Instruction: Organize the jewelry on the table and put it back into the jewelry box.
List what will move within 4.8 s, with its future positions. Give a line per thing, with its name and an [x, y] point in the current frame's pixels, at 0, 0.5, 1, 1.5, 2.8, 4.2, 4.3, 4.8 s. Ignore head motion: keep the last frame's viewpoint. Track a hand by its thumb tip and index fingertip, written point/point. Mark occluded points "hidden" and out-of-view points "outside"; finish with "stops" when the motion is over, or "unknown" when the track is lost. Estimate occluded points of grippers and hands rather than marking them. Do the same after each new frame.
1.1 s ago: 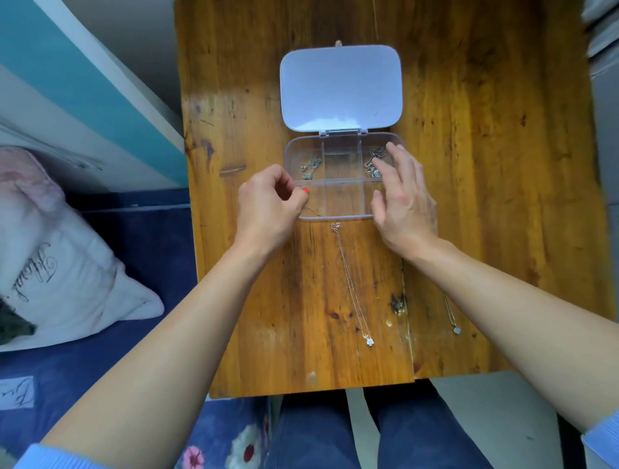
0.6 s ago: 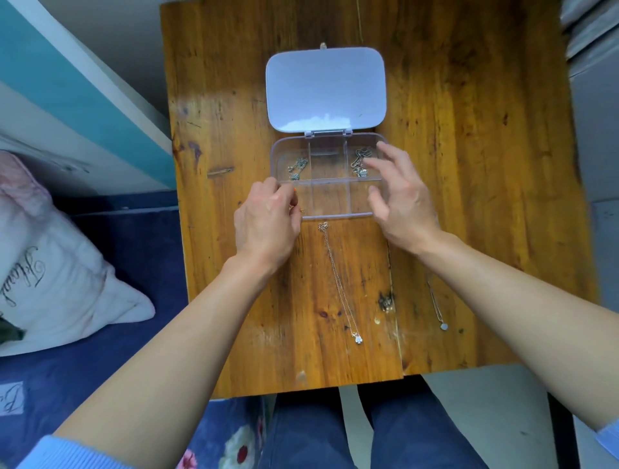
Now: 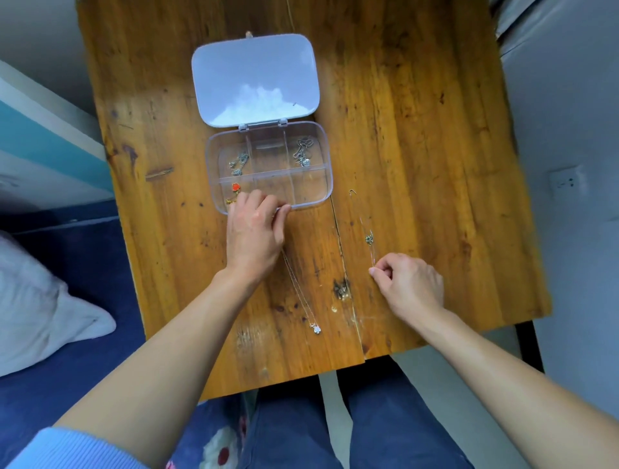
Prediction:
silver necklace with round pendant: [372, 253] [359, 217] [317, 147] [332, 175] [312, 188] stops
thin necklace with white flower pendant: [299, 290] [299, 290] [299, 290] [299, 290] [294, 275] [482, 214] [479, 213] [480, 169]
left hand: [282, 204]/[276, 213] [283, 205]/[279, 211] [261, 206]/[257, 209] [259, 207]/[255, 213] [276, 218]/[266, 231] [483, 143]/[491, 144] [482, 147]/[488, 149] [423, 138]/[419, 137]
right hand: [373, 263]/[379, 270] [371, 197]/[375, 205] [348, 106]/[336, 113] [338, 149]/[334, 150] [311, 331]/[321, 326] [494, 260]/[499, 262] [494, 260]/[501, 262] [467, 208]/[470, 209]

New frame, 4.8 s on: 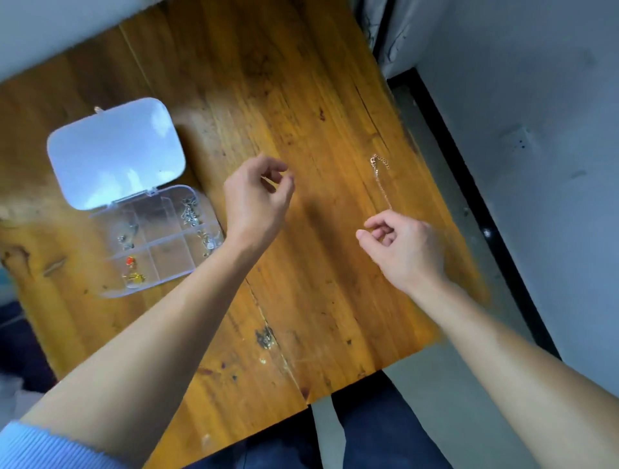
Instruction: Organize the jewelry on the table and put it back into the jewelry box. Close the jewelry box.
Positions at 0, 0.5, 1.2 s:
white hinged jewelry box lid: [116, 153] [116, 153] [117, 202]
left hand: [288, 174]/[286, 171] [71, 259]/[65, 253] [74, 279]/[83, 271]
right hand: [359, 231]/[365, 230] [168, 155]/[189, 140] [142, 182]/[143, 176]

